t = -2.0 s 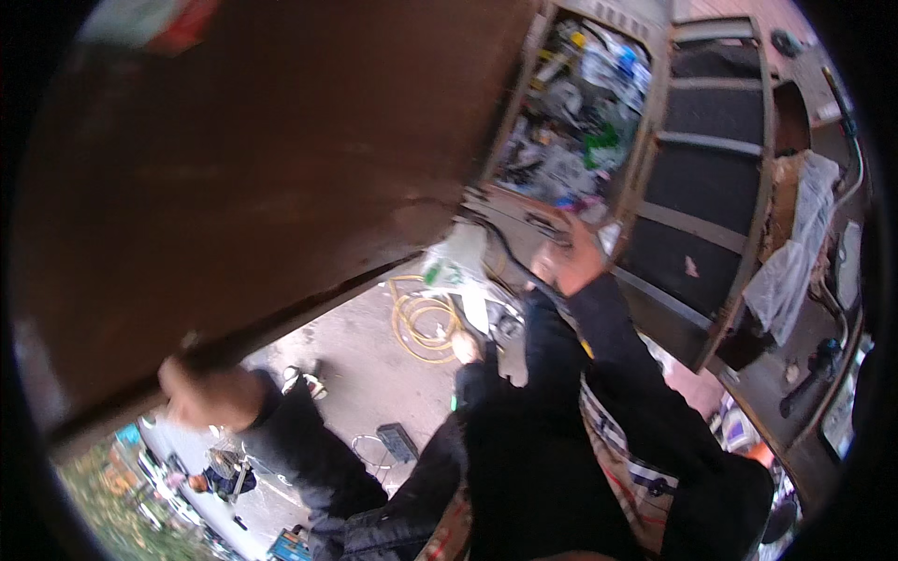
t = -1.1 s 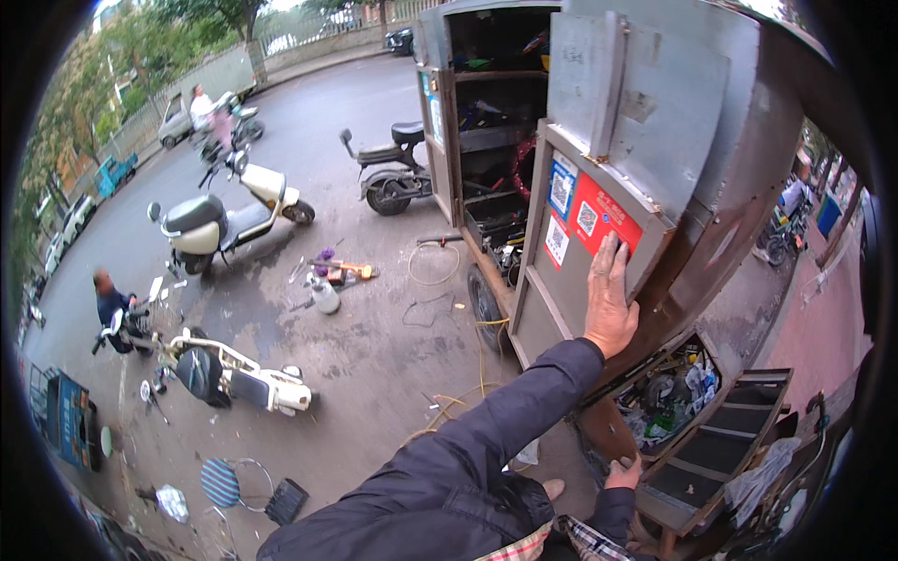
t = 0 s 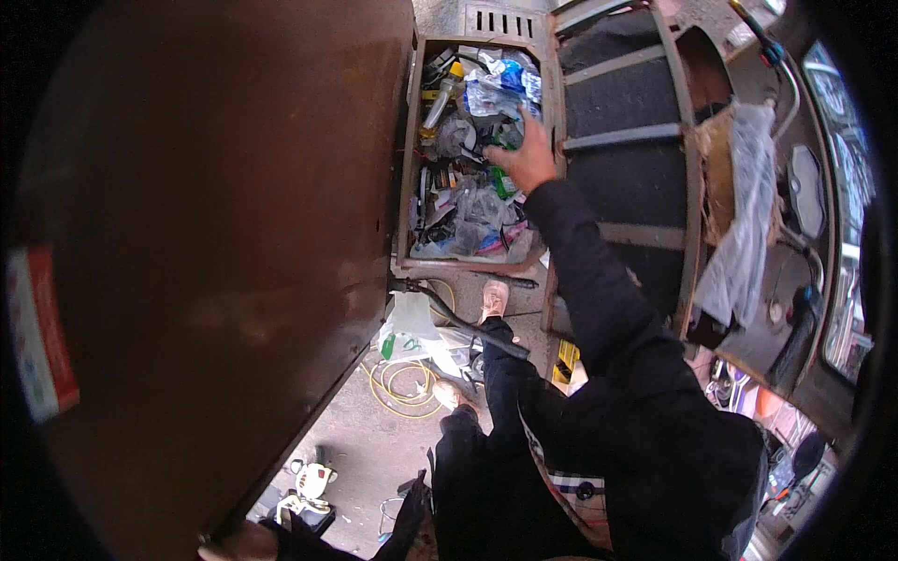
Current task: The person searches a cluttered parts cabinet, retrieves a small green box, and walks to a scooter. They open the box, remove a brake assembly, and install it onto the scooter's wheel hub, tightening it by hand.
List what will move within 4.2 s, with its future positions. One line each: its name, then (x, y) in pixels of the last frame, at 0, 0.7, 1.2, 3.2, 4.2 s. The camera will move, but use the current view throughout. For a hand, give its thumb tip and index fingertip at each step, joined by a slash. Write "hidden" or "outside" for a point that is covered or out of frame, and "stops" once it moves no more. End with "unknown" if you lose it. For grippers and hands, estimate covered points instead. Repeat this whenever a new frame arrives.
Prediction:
blue and white printed parts packet: (495, 95) (477, 141) (471, 214) (472, 223) (472, 223)
translucent beige plastic bag: hidden (485, 95) (485, 95) (483, 191) (460, 158)
piece of bubble wrap: hidden (512, 74) (512, 74) (512, 74) (471, 111)
left hand: (190, 526)/(183, 531) (204, 499)/(203, 491) (197, 484)/(197, 476) (215, 479)/(215, 470) (207, 468)/(206, 458)
right hand: (489, 154)/(523, 107) (501, 153)/(493, 133) (490, 225)/(485, 210) (486, 199)/(491, 178) (482, 141)/(489, 122)

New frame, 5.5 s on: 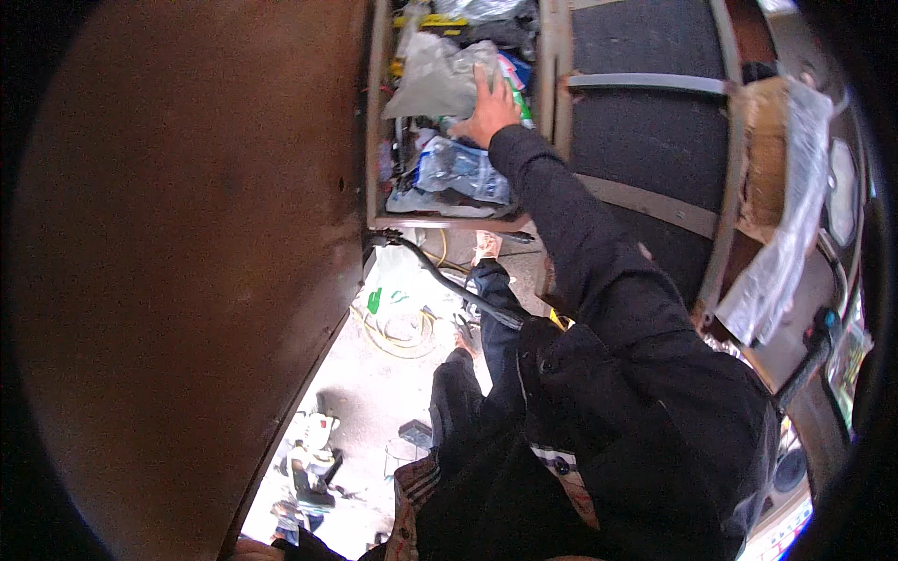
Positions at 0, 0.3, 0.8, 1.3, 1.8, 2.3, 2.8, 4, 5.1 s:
blue and white printed parts packet: (462, 170) (462, 170) (462, 170) (456, 173) (464, 77) (460, 87) stops
translucent beige plastic bag: (432, 84) (453, 66) (496, 54) (507, 63) stops
left hand: outside/(196, 549) outside/(200, 544) (239, 539)/(230, 524) (240, 530)/(229, 516) (252, 530)/(238, 517) (256, 521)/(239, 509) (418, 329)/(412, 308) (394, 196)/(391, 173) (394, 194)/(392, 177)
right hand: (454, 131)/(478, 66) (471, 77)/(475, 68) (521, 40)/(527, 26) (459, 159)/(460, 128) (486, 83)/(489, 48) (468, 73)/(473, 53) (414, 166)/(437, 152) (483, 76)/(512, 60) (470, 159)/(456, 151)

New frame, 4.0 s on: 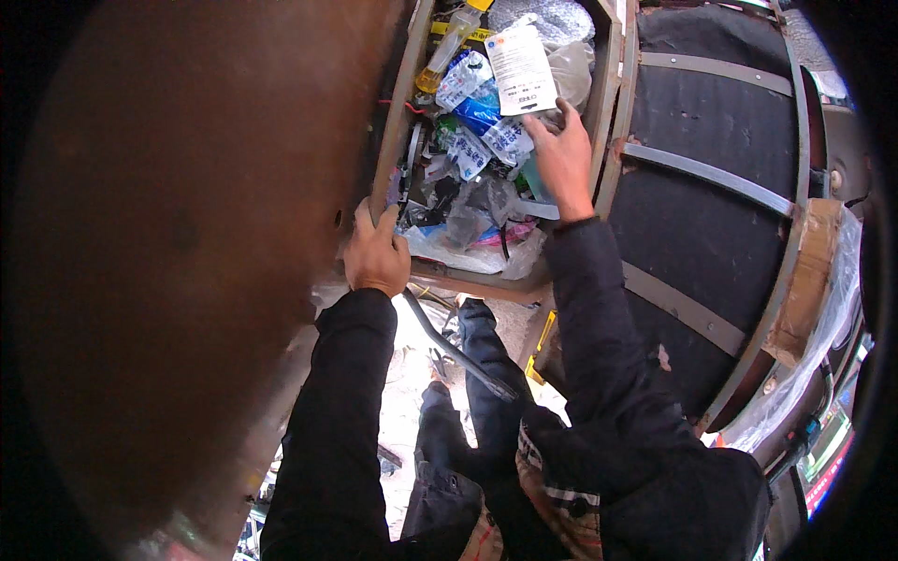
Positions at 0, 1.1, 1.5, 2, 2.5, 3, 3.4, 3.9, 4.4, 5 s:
blue and white printed parts packet: (488, 122) (488, 122) (488, 122) (488, 122) (488, 122) (488, 122) (488, 122) (464, 110) (456, 142) (456, 142)
crumpled clear plastic bag: (481, 210) (485, 209) (474, 163) (496, 192) (476, 201) (471, 216) (481, 215) (481, 215) (481, 215) hidden
translucent green plastic bag: (536, 178) (536, 178) (536, 178) (536, 178) (536, 178) (536, 178) (558, 164) (527, 165) (496, 168) hidden
right hand: (526, 115)/(558, 102) (485, 203)/(470, 191) (472, 129)/(471, 116) (427, 217)/(439, 193) (493, 216)/(499, 207) (477, 253)/(477, 236) (515, 196)/(523, 177) (467, 147)/(480, 139) (487, 153)/(518, 133) (457, 208)/(464, 194)

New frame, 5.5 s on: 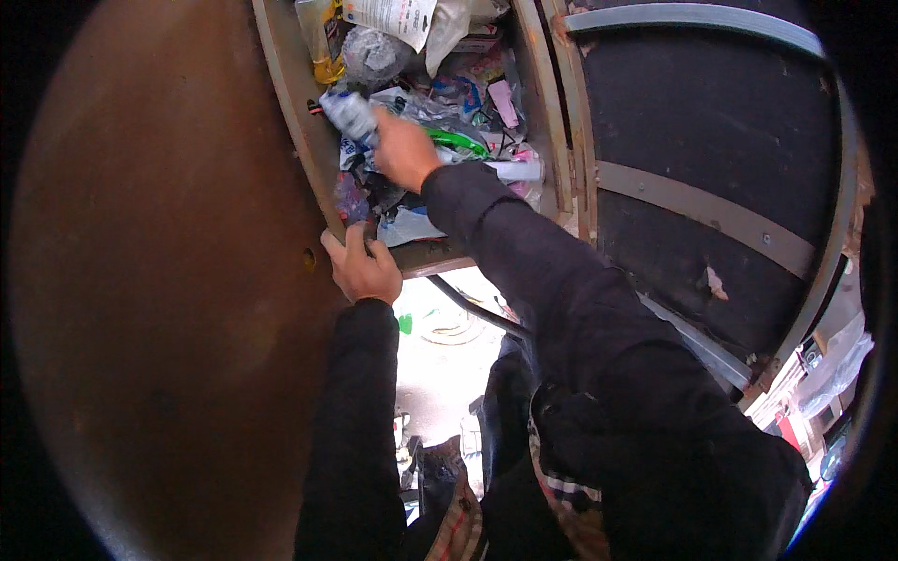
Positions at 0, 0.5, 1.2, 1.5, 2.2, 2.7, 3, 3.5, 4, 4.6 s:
blue and white printed parts packet: (355, 119) (379, 127) (393, 122) stops
green printed parts packet: (455, 142) (429, 120) hidden hidden (456, 155) (438, 164) (444, 148) stops
right hand: (381, 149)/(375, 119) (439, 124)/(460, 95) (426, 160)/(443, 140) (415, 146)/(422, 133) (470, 127)/(488, 111) (439, 182)/(474, 146) (454, 189)/(491, 150) (433, 225)/(471, 204) (438, 182)/(476, 184) (441, 167)/(472, 141)

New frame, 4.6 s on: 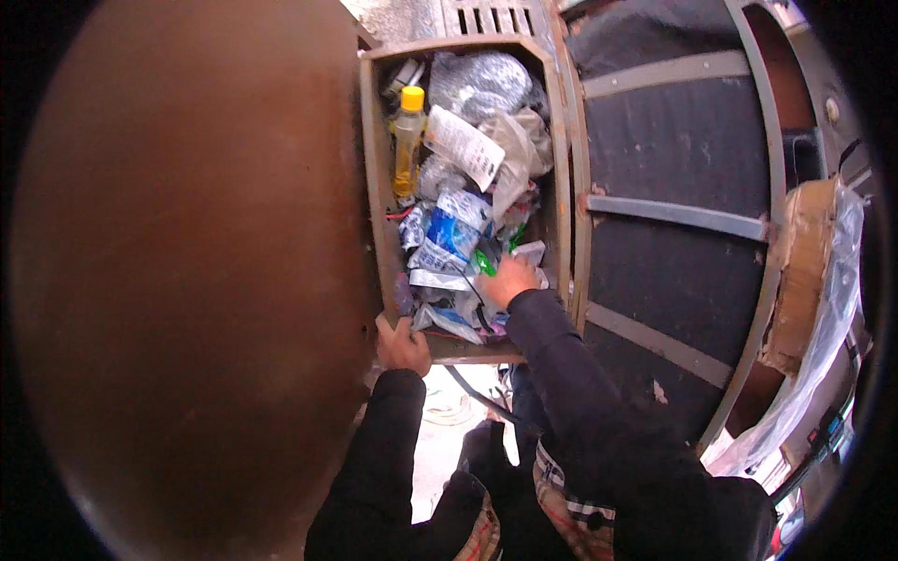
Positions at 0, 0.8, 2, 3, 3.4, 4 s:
piece of bubble wrap: (480, 84) (454, 142) (457, 187) stops
black and yellow box: hidden (436, 102) (438, 116) (425, 105) (441, 112) (524, 304)
left hand: (414, 331)/(411, 321) (420, 333)/(416, 324) (412, 337)/(410, 324) (408, 338)/(404, 323) (405, 338)/(402, 325) (403, 294)/(390, 278)
right hand: (479, 279)/(505, 260) (483, 148)/(474, 124) (437, 165)/(440, 129) (431, 145)/(432, 125) (454, 116)/(466, 86) (481, 457)/(484, 433)

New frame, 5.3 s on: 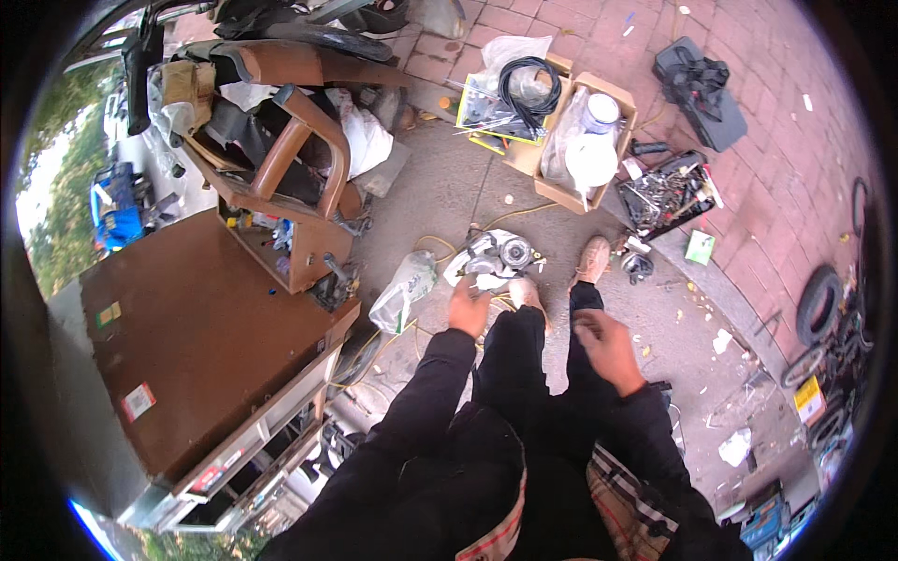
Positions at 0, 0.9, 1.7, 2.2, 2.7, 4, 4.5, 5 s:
white plastic tub: (591, 160) (591, 160) (648, 222) (676, 205) (676, 205) hidden hidden hidden
left hand: (484, 295)/(471, 276) (532, 213)/(523, 209) (573, 163)/(556, 154) (530, 182)/(531, 187) (493, 362)/(491, 356) (595, 483)/(592, 485) (690, 437)/(694, 435) (614, 433)/(618, 430)
right hand: (580, 328)/(579, 315) (636, 243)/(636, 239) (661, 237)/(659, 236) (654, 227)/(656, 237) (651, 259)/(650, 262) (539, 365)/(539, 354) (473, 384)/(473, 376) (439, 452)/(435, 440)

